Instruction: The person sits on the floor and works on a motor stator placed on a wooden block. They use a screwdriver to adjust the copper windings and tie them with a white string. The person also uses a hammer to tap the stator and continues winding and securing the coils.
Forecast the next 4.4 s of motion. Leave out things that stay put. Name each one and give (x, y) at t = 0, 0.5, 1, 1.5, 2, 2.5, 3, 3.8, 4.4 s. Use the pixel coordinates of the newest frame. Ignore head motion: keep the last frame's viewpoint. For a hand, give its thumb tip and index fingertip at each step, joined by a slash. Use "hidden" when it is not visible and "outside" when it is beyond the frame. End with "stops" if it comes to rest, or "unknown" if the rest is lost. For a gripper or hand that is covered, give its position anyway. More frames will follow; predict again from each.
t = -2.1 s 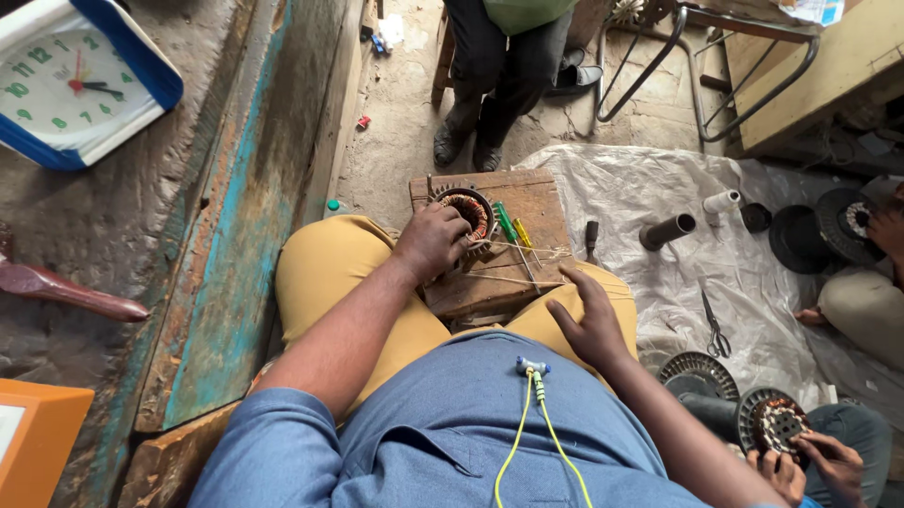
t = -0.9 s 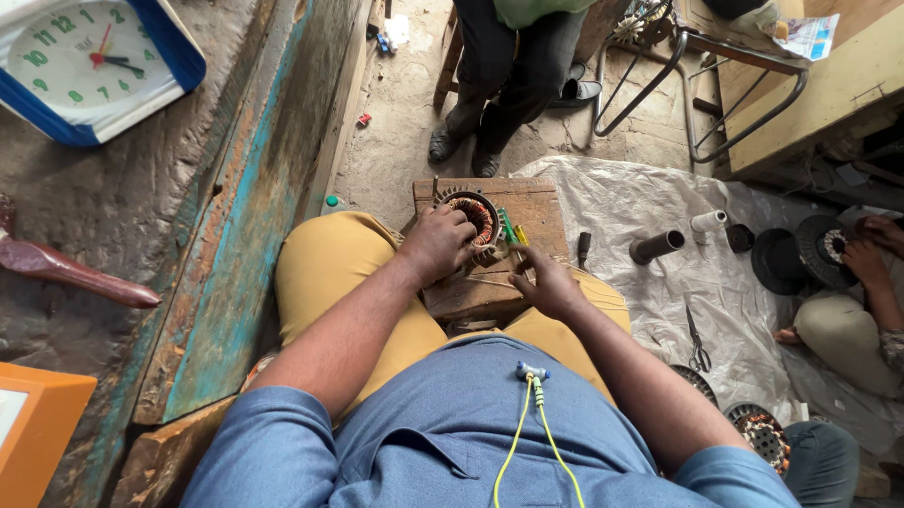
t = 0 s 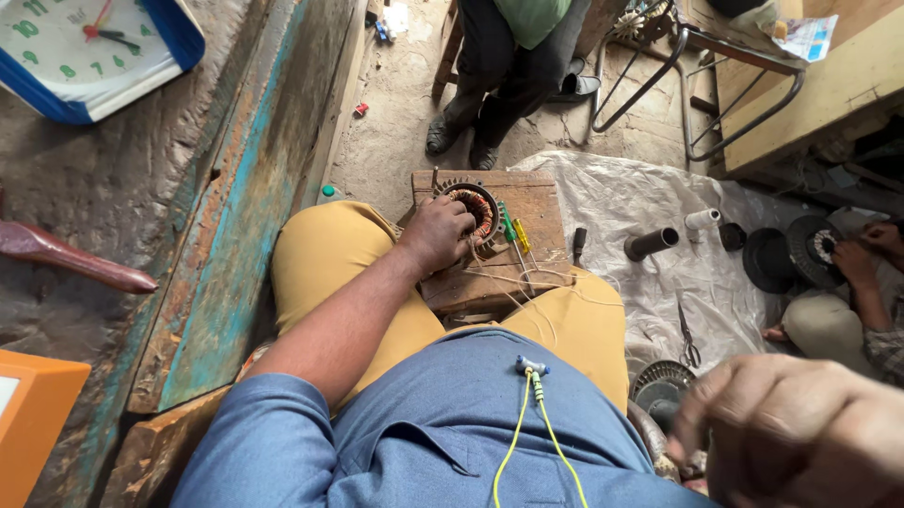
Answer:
white string: (520, 282) (506, 271) (475, 254) (474, 258) (482, 250) (453, 266) (482, 266) (455, 258) (435, 238)
left hand: (478, 244)/(469, 228) (478, 243)/(465, 229) (475, 261)/(469, 234) (478, 274)/(468, 235) (491, 237)/(484, 218) (454, 243)/(463, 239) (417, 207)/(432, 206) (271, 183)/(280, 161) (385, 186)/(390, 174)
right hand: (720, 499)/(694, 336) (527, 238)/(517, 215) (481, 257)/(475, 247) (477, 271)/(470, 249) (484, 265)/(482, 257) (488, 271)/(488, 268) (556, 309)/(554, 307) (826, 333)/(812, 341) (762, 277)/(766, 254)

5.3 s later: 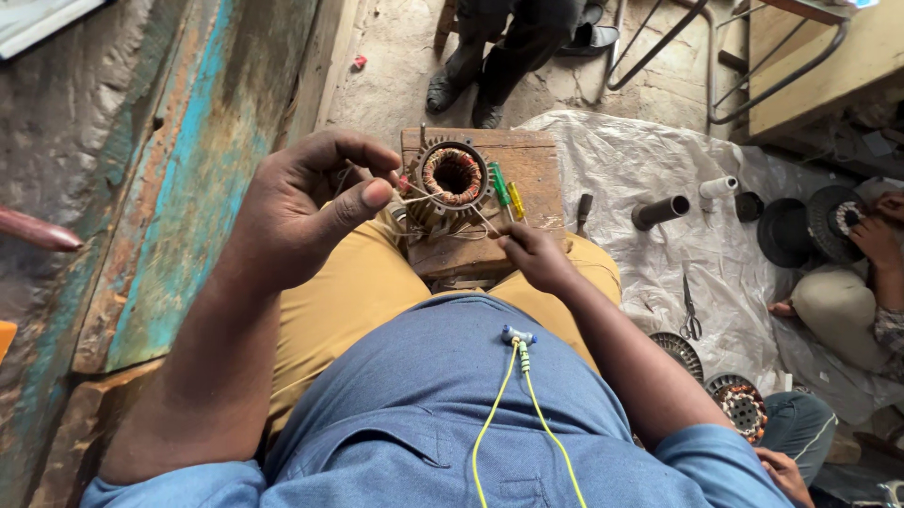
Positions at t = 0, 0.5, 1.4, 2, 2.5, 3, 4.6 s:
white string: (445, 207) (569, 219) (369, 178) (382, 168) (426, 155) (465, 153) (480, 108)
left hand: (381, 193)/(387, 163) (379, 200)/(384, 178) (252, 148)/(254, 107) (284, 21)/(279, 16) (317, 6)/(312, 27) (418, 138)/(484, 113) (444, 49)/(424, 42)
right hand: (497, 242)/(491, 235) (730, 268)/(722, 252) (490, 232)/(498, 198) (593, 222)/(600, 217) (586, 269)/(590, 259) (463, 248)/(461, 227) (474, 205)/(476, 201)

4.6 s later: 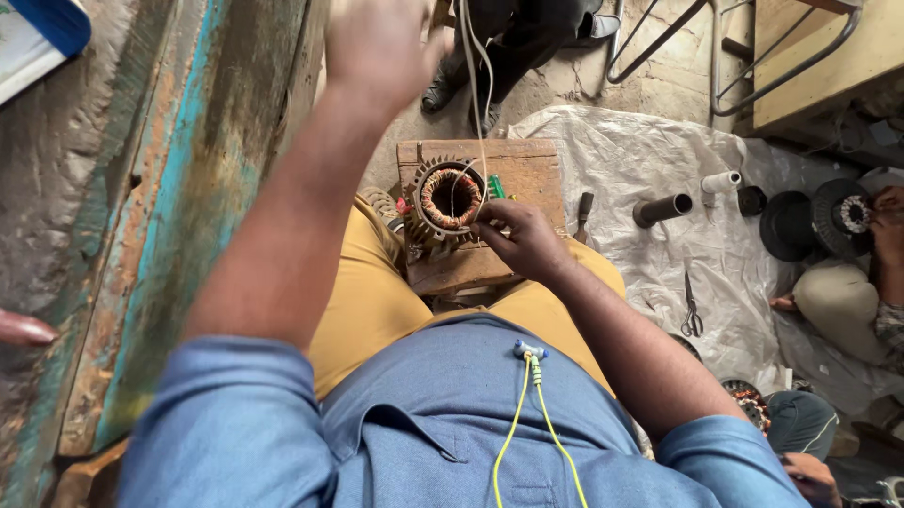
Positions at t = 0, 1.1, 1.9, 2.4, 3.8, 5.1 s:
white string: (479, 127) (457, 183) (460, 183) (459, 187) (469, 191) (469, 234)
left hand: (439, 65)/(417, 56) (440, 230)/(439, 217) (445, 218)/(436, 212) (444, 215)/(436, 207) stops
right hand: (473, 229)/(475, 224) (453, 203)/(454, 202) (481, 249)/(493, 228) (487, 249)/(488, 239) (480, 260)/(491, 208) (485, 256)/(496, 218)

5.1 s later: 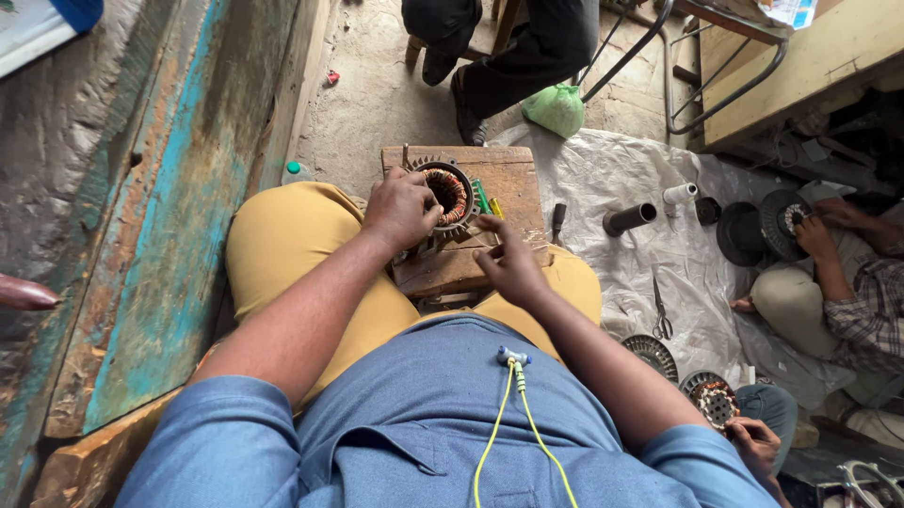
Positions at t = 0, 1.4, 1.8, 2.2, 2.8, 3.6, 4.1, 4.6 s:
white string: (459, 234) (473, 237) (488, 235) (484, 237) (484, 236) (495, 240) (505, 240) (487, 241)
left hand: (439, 213)/(428, 208) (452, 255)/(444, 210) (452, 243)/(440, 215) (449, 237)/(444, 217) (446, 246)/(442, 217) (446, 231)/(446, 216) (450, 237)/(447, 214) (450, 244)/(448, 210)
right hand: (475, 255)/(484, 218) (464, 217)/(454, 222) (459, 221)/(452, 227) (459, 221)/(450, 225) (457, 220)/(447, 225) (459, 223)/(449, 228) (466, 222)/(457, 223) (472, 224)/(464, 227)

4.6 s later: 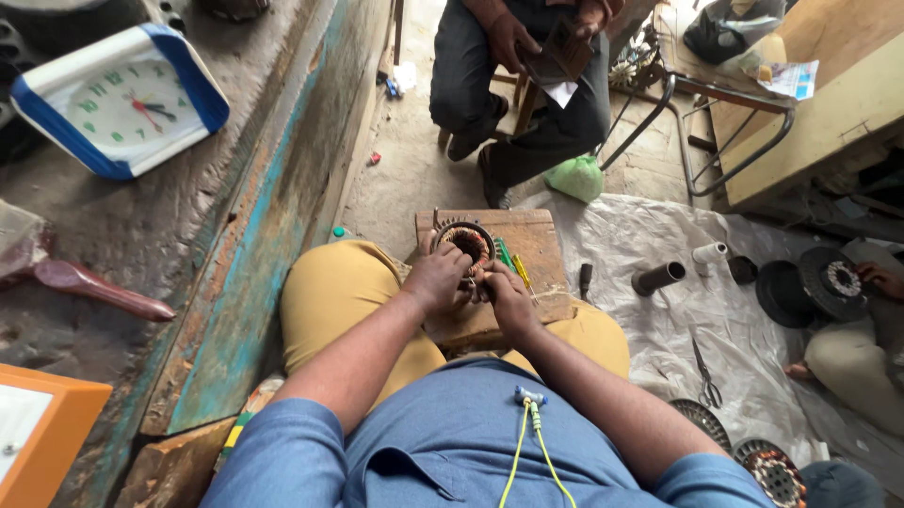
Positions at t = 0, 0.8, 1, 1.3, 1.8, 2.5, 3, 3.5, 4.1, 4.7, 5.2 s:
white string: (501, 289) (510, 290) (512, 292) (514, 294) (512, 295) (519, 298) (489, 311) (485, 310) (547, 303) (526, 302) (573, 266)
left hand: (469, 293)/(466, 262) (473, 279)/(462, 264) (472, 284)/(463, 265) (469, 284)/(461, 263) (470, 280)/(462, 264) (469, 281)/(465, 266) (485, 322)/(476, 299) (443, 325)/(427, 315) (365, 272)/(341, 245) (491, 298)/(493, 288) (376, 244)/(370, 239)
right hand: (487, 273)/(480, 276) (480, 279)/(472, 285) (478, 281)/(472, 288) (468, 290)/(463, 294) (466, 287)/(463, 292) (467, 291)/(464, 295) (497, 321)/(491, 325) (551, 328)/(546, 324) (797, 250)/(790, 249) (569, 285)/(572, 283) (786, 262)/(776, 271)

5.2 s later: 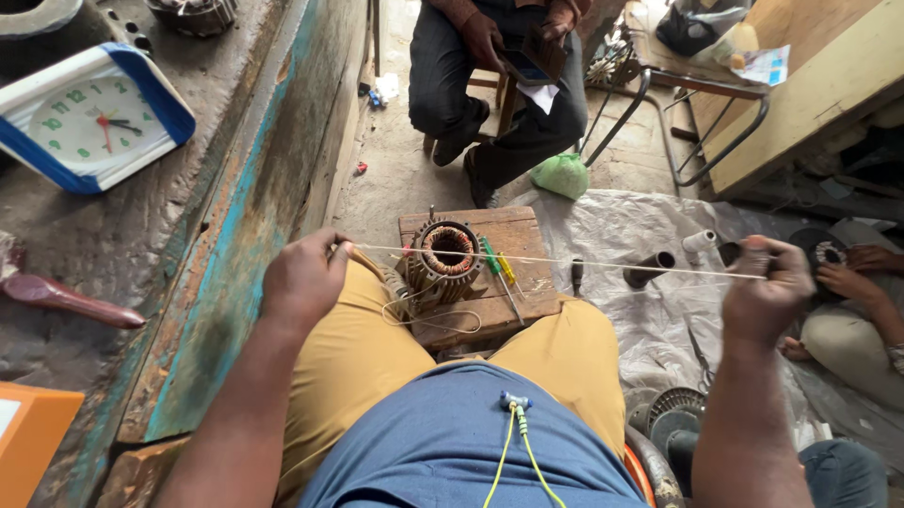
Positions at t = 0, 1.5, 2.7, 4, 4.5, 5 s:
white string: (544, 260) (473, 309) (497, 325) (483, 336) (482, 329) (482, 319)
left hand: (348, 251)/(343, 247) (376, 297)/(365, 287) (480, 333)/(490, 321) (453, 319)/(449, 312) (449, 313)/(450, 302) (446, 305)/(449, 291)
right hand: (756, 242)/(749, 252) (648, 252)/(641, 248) (506, 339)/(513, 326) (538, 308)/(546, 302) (526, 319)/(535, 318) (520, 332)/(533, 330)

